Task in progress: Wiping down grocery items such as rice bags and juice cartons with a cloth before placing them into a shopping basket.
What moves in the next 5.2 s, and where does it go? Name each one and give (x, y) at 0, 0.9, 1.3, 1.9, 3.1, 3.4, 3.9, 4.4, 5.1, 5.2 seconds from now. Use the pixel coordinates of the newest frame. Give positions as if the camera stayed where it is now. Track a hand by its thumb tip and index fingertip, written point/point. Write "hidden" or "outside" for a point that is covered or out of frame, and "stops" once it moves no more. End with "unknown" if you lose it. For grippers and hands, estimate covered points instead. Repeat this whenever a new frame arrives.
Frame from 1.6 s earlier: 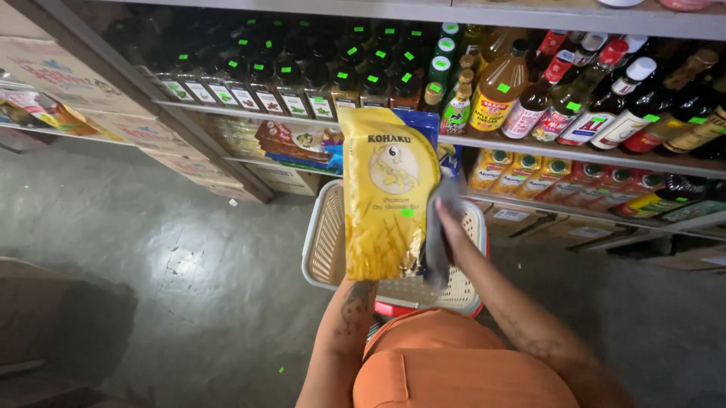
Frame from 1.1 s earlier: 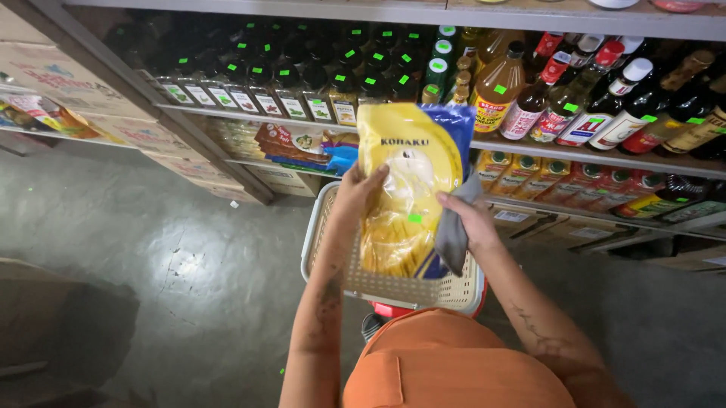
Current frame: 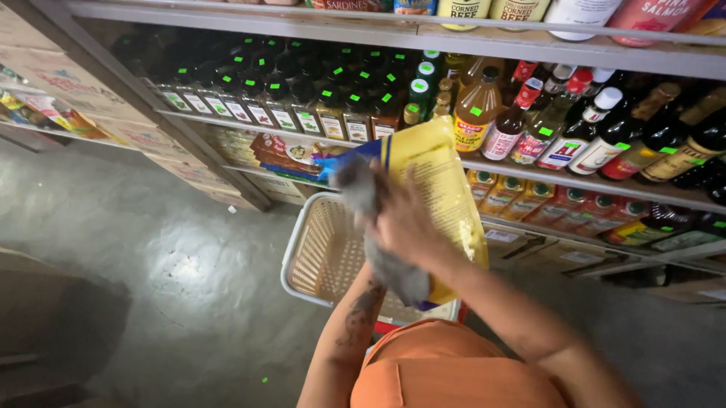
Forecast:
yellow and blue rice bag: (429, 204) (373, 206) (350, 202) (335, 190) (359, 214) (351, 210) (376, 238) (398, 230) (410, 164) (417, 163)
grey cloth: (380, 227) (436, 231) (428, 233) (408, 211) (373, 179) (417, 233) (420, 287) (442, 285) (441, 192) (445, 183)
left hand: (351, 188)/(383, 175) (343, 215)/(365, 193) (330, 205)/(352, 183) (330, 231)/(347, 233) (345, 217)/(367, 213) (345, 221)/(368, 218) (371, 236)/(388, 238) (394, 242)/(398, 231) (409, 154)/(408, 150) (412, 150)/(411, 147)
right hand: (361, 218)/(363, 181) (428, 209)/(437, 176) (437, 210)/(424, 208) (392, 210)/(408, 188) (358, 204)/(369, 160) (413, 222)/(419, 201) (399, 258)/(401, 235) (432, 245)/(432, 238) (440, 170)/(442, 166) (448, 157)/(452, 153)

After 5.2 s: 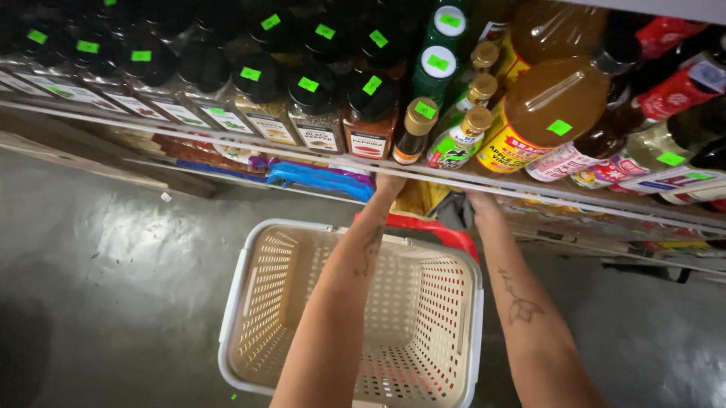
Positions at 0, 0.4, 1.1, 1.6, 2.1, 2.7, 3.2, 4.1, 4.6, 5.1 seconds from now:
yellow and blue rice bag: (420, 198) (404, 188) (413, 201) (434, 207) (436, 222) (468, 221) (468, 221) (468, 221) (468, 221) hidden
grey cloth: (454, 211) (440, 192) (438, 216) (451, 215) (452, 239) (482, 234) (585, 277) (625, 376) outside outside
yellow mango juice three-pack: (531, 211) (531, 211) (531, 211) (531, 211) (531, 211) (531, 211) (519, 218) (558, 291) (558, 311) (459, 236)
left hand: (404, 159)/(402, 154) (408, 155)/(404, 149) (397, 206)/(391, 181) (401, 175)/(404, 177) (417, 198)/(409, 199) (435, 214)/(433, 185) (508, 229)/(512, 198) (551, 308)/(578, 269) outside/(546, 339) (420, 405)/(393, 307)
right hand: (459, 176)/(462, 165) (451, 163)/(456, 154) (433, 207)/(444, 187) (449, 192)/(452, 179) (454, 225)/(457, 195) (501, 238)/(513, 211) (583, 250)/(612, 222) (641, 346)/(689, 310) (668, 403)/(668, 366) (628, 366)/(595, 334)

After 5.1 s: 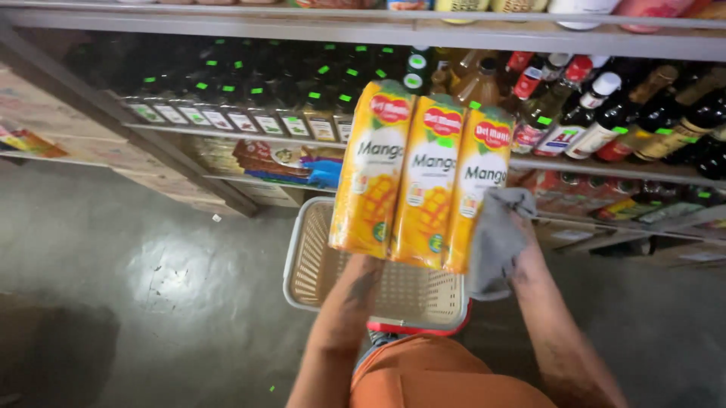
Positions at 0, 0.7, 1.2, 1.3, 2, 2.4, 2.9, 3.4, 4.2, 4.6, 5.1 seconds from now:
grey cloth: (497, 241) (403, 167) (417, 161) (431, 176) (422, 244) (475, 256) (489, 265) (442, 208) (516, 284) (672, 324) (571, 222)
yellow mango juice three-pack: (425, 179) (410, 236) (396, 217) (401, 214) (398, 223) (400, 229) (433, 202) (404, 257) (467, 236) (609, 275) (561, 207)
left hand: (391, 208)/(381, 188) (336, 237)/(338, 220) (343, 243)/(348, 227) (343, 241)/(349, 225) (367, 238)/(376, 222) (367, 239)/(379, 223) (371, 191)/(372, 175) (369, 187)/(405, 181) (410, 206)/(412, 194) (542, 281)/(533, 247) (497, 232)/(486, 203)
right hand: (497, 210)/(487, 204) (374, 215)/(369, 182) (391, 210)/(389, 170) (400, 215)/(410, 171) (411, 284)/(399, 240) (480, 211)/(465, 203) (489, 236)/(480, 206) (440, 194)/(440, 155) (507, 261)/(547, 218) (632, 343)/(675, 307) (566, 254)/(582, 218)

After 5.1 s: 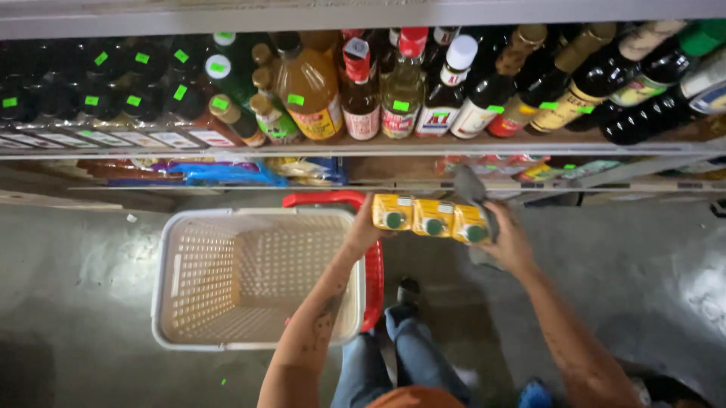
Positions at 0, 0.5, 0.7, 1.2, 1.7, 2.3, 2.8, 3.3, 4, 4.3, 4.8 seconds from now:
grey cloth: (476, 210) (449, 181) (447, 177) (430, 177) (537, 180) (485, 170) (510, 216) (522, 234) (519, 277) (447, 263) (421, 215)
yellow mango juice three-pack: (432, 218) (404, 164) (404, 156) (417, 151) (399, 153) stops
red Four Seasons juice three-pack: (493, 165) (493, 165) (493, 165) (493, 165) (493, 165) (493, 165) (491, 161) (488, 198) (447, 240) (369, 228) (329, 215)
left hand: (398, 228)/(388, 193) (371, 171)/(363, 150) (374, 162)/(368, 145) (390, 146)/(385, 138) (432, 177)/(428, 170) (449, 154)/(449, 142) (458, 170)/(460, 145) (460, 192)/(464, 165) (362, 230)/(391, 205) (276, 233)/(321, 218) (243, 218)/(293, 203)
right hand: (472, 245)/(487, 205) (441, 183)/(453, 145) (442, 172)/(458, 144) (450, 154)/(455, 152) (535, 163)/(562, 161) (484, 145)/(492, 135) (503, 224)/(512, 206) (519, 209)/(530, 190) (504, 233)/(504, 216) (423, 200)/(410, 199) (388, 156)/(413, 151)

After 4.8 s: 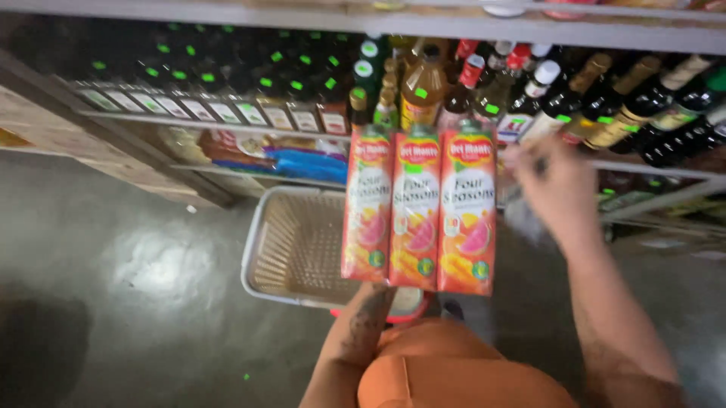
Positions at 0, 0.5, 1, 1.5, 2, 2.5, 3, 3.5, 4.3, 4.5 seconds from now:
grey cloth: (528, 204) (408, 127) (427, 127) (447, 156) (481, 270) (452, 205) (398, 144) (404, 156) (479, 246) (485, 223)
red Four Seasons juice three-pack: (420, 210) (427, 220) (392, 216) (383, 225) (415, 211) (406, 217) (386, 216) (389, 217) (432, 243) (432, 237)
left hand: (361, 196)/(396, 193) (327, 216)/(356, 209) (326, 215)/(349, 207) (347, 199)/(367, 188) (352, 181)/(369, 167) (368, 180)/(391, 174) (365, 184)/(388, 176) (353, 186)/(379, 177) (419, 237)/(396, 211) (425, 240)/(392, 212)
right hand: (510, 154)/(525, 155) (394, 170)/(396, 127) (402, 172)/(408, 142) (424, 175)/(432, 155) (479, 237)/(451, 215) (446, 228)/(446, 193) (417, 156)/(412, 157) (418, 181)/(414, 169) (493, 211)/(479, 207) (496, 204)/(487, 199)

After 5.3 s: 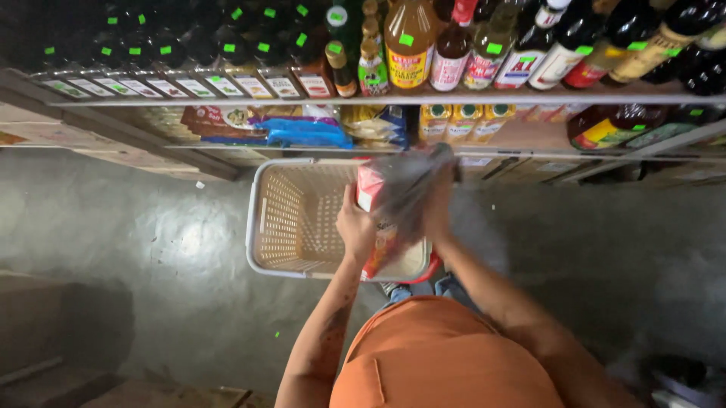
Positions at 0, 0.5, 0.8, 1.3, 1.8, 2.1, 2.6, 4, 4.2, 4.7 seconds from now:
grey cloth: (411, 190) (434, 217) (472, 178) (336, 258) (356, 198) (282, 272) (443, 164) (496, 249) (496, 222) (453, 72)
red Four Seasons juice three-pack: (391, 215) (385, 192) (358, 192) (353, 192) (322, 183) (371, 200) (381, 212) (425, 192) (421, 189) (413, 208)
left hand: (384, 203)/(358, 186) (342, 193)/(324, 159) (274, 160)/(325, 119) (281, 144)/(326, 116) (236, 162)/(272, 144) (248, 172)/(282, 155) (261, 165)/(297, 152) (341, 157)/(378, 151) (368, 174)/(361, 167) (362, 160)/(405, 158)
right hand: (419, 194)/(440, 167) (431, 159)/(445, 144) (445, 146)/(449, 143) (327, 260)/(300, 230) (367, 203)/(372, 157) (304, 275)/(275, 243) (442, 162)/(445, 141) (497, 215)/(465, 203) (491, 221)/(474, 215) (427, 168)/(426, 149)

